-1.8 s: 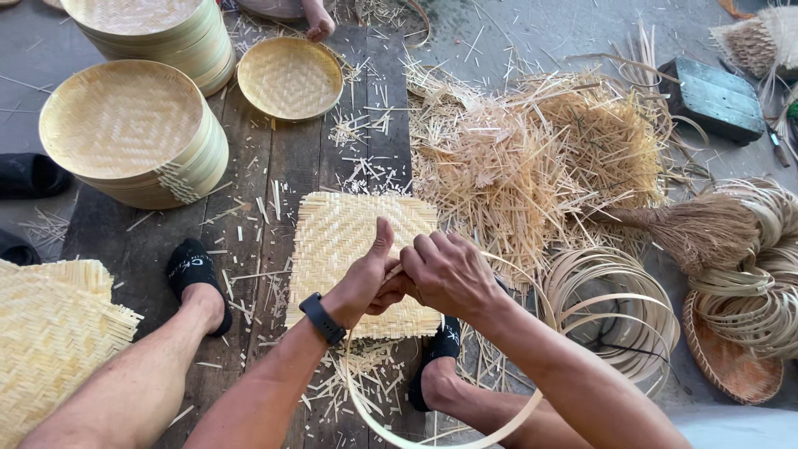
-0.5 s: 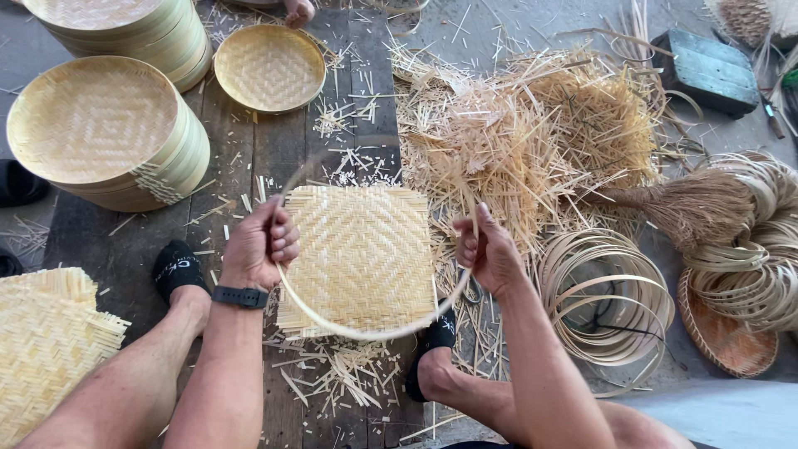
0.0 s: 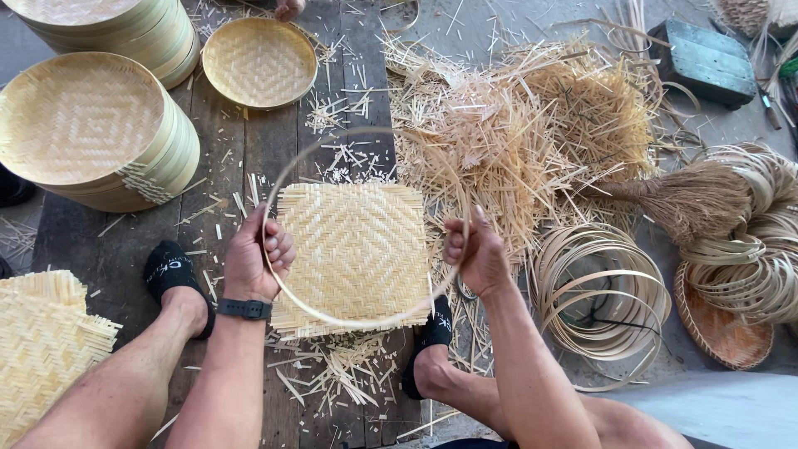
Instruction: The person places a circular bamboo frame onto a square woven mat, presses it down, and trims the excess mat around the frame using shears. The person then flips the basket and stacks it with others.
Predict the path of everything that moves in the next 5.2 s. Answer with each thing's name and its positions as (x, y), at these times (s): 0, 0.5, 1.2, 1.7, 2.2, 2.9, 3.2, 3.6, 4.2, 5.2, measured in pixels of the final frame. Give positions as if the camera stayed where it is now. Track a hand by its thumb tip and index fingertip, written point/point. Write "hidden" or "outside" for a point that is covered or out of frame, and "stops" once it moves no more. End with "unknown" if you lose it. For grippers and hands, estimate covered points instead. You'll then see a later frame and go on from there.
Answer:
circular bamboo hoop: (367, 227) (353, 249) (350, 257) (351, 260) (351, 259) (358, 262) (352, 259) (353, 266) (349, 272) (350, 262)
left hand: (258, 205)/(268, 231) (288, 247)/(279, 241) (288, 258)/(284, 256) (292, 260)/(282, 258) (293, 259)/(284, 259) (353, 203)/(351, 206) (353, 197)/(350, 203) (353, 201)/(342, 220) (317, 211)/(310, 234) (265, 244)/(255, 245)
right hand: (474, 211)/(456, 233) (420, 247)/(427, 243) (413, 259)/(417, 253) (414, 259)/(419, 253) (413, 258)/(419, 253) (335, 328)/(325, 298) (360, 223)/(364, 201) (380, 190)/(382, 198) (397, 217)/(405, 222) (447, 253)/(456, 249)

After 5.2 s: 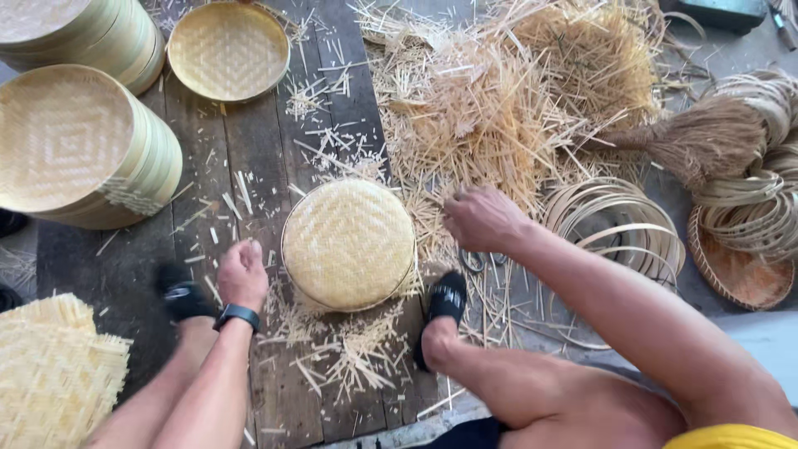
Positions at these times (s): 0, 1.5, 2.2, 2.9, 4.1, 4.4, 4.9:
circular bamboo hoop: (349, 247) (358, 260) (360, 276) (362, 265) (359, 274) (355, 278) (351, 277)
woven bamboo mat: (349, 243) (358, 260) (360, 276) (362, 264) (359, 274) (355, 278) (351, 277)
round wooden stool mold: hidden (357, 257) (360, 272) (362, 260) (360, 271) (356, 275) (352, 273)
metal shears: (479, 254) (479, 254) (479, 254) (493, 277) (422, 232) (437, 242) (435, 242)
left hand: (258, 240)/(250, 241) (344, 271)/(312, 247) (363, 259)/(324, 244) (410, 260)/(366, 220) (395, 304)/(388, 243) (378, 318)/(393, 257) (390, 295)/(362, 252)
right hand: (446, 227)/(455, 221) (359, 238)/(341, 206) (457, 234)/(465, 227) (484, 290)/(502, 294) (434, 247)/(443, 228) (452, 251)/(457, 240) (448, 252)/(457, 244)

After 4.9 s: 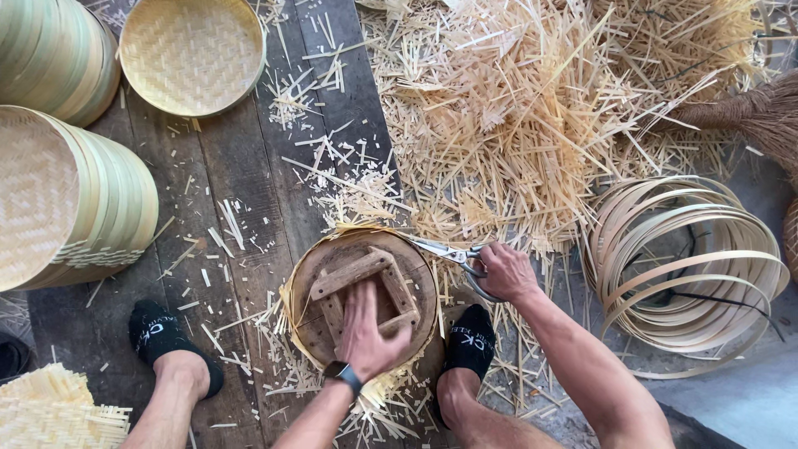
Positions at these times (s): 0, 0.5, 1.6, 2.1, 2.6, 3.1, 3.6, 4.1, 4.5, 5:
round wooden stool mold: (363, 302) (365, 306) (364, 308) (360, 308) (360, 312) (356, 311) stops
metal shears: (459, 256) (449, 255) (443, 253) (454, 249) (435, 253) (424, 249) (416, 251) (416, 253) (424, 249) (439, 261)
left hand: (407, 325)/(372, 275) (416, 331)/(385, 283) (381, 372)/(390, 313) (395, 306)/(345, 273) (407, 316)/(365, 270) (400, 325)/(370, 268) (391, 344)/(384, 280) (379, 359)/(392, 295) (414, 304)/(366, 280) (405, 320)/(357, 285)
right hand: (475, 264)/(485, 252) (471, 264)/(478, 253) (461, 267)/(473, 248) (468, 259)/(482, 249) (463, 253)/(466, 248) (445, 253)/(452, 238) (442, 253)/(448, 237) (446, 256)/(448, 239) (439, 268)/(455, 240) (459, 263)/(464, 246)

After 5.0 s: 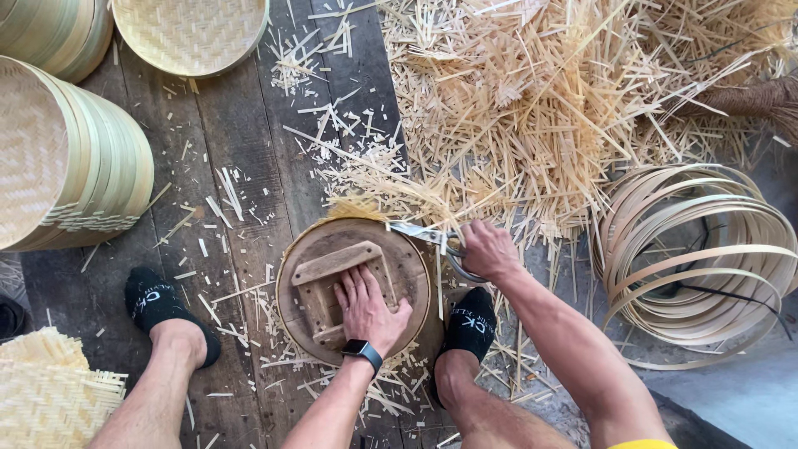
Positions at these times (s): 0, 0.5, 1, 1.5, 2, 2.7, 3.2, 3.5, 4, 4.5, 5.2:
circular bamboo hoop: (353, 293) (355, 293) (357, 296) (357, 299) (356, 300) (356, 302) (355, 305) (355, 305) (357, 313) (354, 315) (360, 303)
round wooden stool mold: (352, 293) (353, 293) (355, 295) (357, 296) (354, 299) (355, 301) (356, 307) (356, 307) (356, 307) (357, 316) (359, 303)
metal shears: (444, 242) (442, 239) (445, 241) (436, 241) (432, 238) (471, 193) (519, 263) (540, 175) (506, 237) stops
heap of bamboo trimmings: (514, 100) (514, 100) (514, 100) (514, 100) (514, 100) (514, 100) (514, 100) (540, 54) (538, 82) stops
left hand: (405, 300)/(358, 263) (398, 319)/(367, 269) (388, 344)/(378, 283) (369, 352)/(381, 295) (348, 361)/(378, 309) (343, 361)/(378, 316) (345, 354)/(379, 316) (353, 353)/(375, 322) (370, 236)/(365, 225) (389, 242)/(379, 236) (304, 258)/(300, 264)
right hand: (463, 245)/(469, 228) (463, 241)/(468, 231) (465, 246)/(471, 230) (460, 248)/(467, 236) (454, 245)/(456, 232) (474, 213)/(481, 214) (505, 279)/(513, 272) (538, 174)/(548, 186) (454, 275)/(467, 260) (423, 283)/(429, 276) (427, 287)/(432, 285)

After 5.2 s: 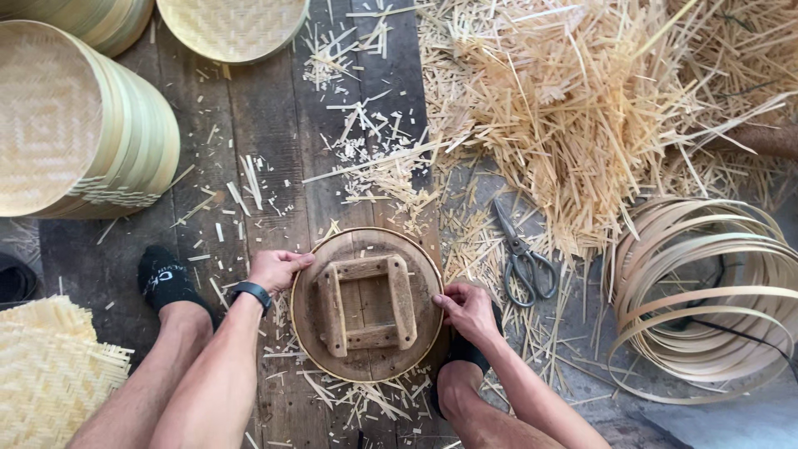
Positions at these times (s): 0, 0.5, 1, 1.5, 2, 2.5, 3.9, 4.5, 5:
circular bamboo hoop: (367, 306) (381, 272) (379, 271) (367, 263) (335, 229) (302, 243) outside outside outside
woven bamboo mat: hidden hidden hidden (366, 264) (336, 234) (302, 243) outside outside outside
round wooden stool mold: (367, 306) (381, 270) (379, 271) (368, 261) (439, 299) (391, 276) (393, 258) stops
left hand: (317, 255)/(311, 260) (335, 322)/(320, 315) (350, 340)/(341, 338) (333, 311)/(317, 309) (292, 265)/(277, 229) (197, 204)/(218, 214) (76, 161)/(80, 134) (93, 160)/(99, 141) (199, 298)/(196, 271)
right hand: (436, 297)/(440, 295) (444, 292)/(449, 286) (445, 293)/(448, 292) (388, 270)/(403, 237) (513, 275)/(467, 263) (457, 269)/(421, 270) (462, 287)/(465, 291) (456, 280)/(459, 283) (465, 271)/(449, 270)

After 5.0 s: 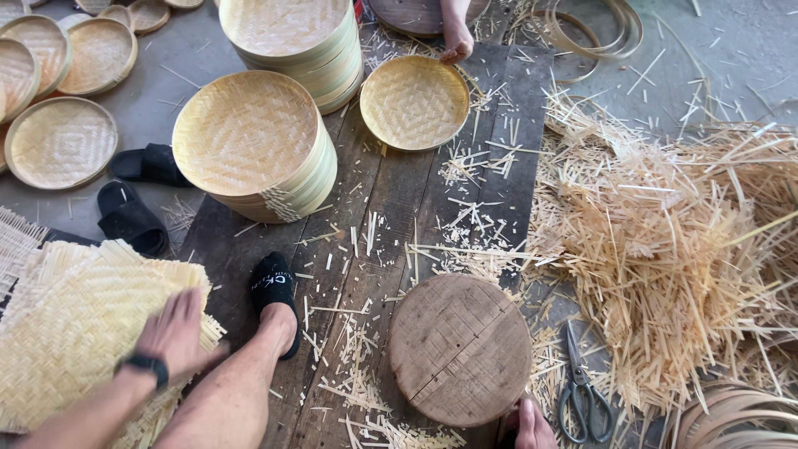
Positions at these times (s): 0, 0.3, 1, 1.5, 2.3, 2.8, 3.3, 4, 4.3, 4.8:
round wooden stool mold: (460, 349) (445, 339) (442, 332) (442, 332) (442, 332) hidden hidden hidden hidden hidden
square woven bamboo mat: (97, 343) (114, 349) (74, 314) (102, 315) (431, 268) (436, 339) (437, 342) (457, 342) (438, 340) (421, 343)
left hand: (298, 324)/(302, 299) (309, 331)/(308, 304) (312, 339)/(306, 307) (190, 346)/(159, 329) (369, 394)/(394, 364) (373, 323)/(354, 315) (374, 328)/(365, 323) (392, 357)/(385, 361) (375, 334)/(344, 314) (426, 419)/(417, 344)
right hand: (526, 392)/(507, 385) (481, 386)/(469, 398) (488, 385)/(474, 390) (487, 382)/(476, 381) (559, 385)/(520, 381) (502, 381)/(500, 375) (450, 387)/(460, 345) (443, 390)/(448, 345) (444, 395)/(449, 348) (501, 383)/(505, 353)

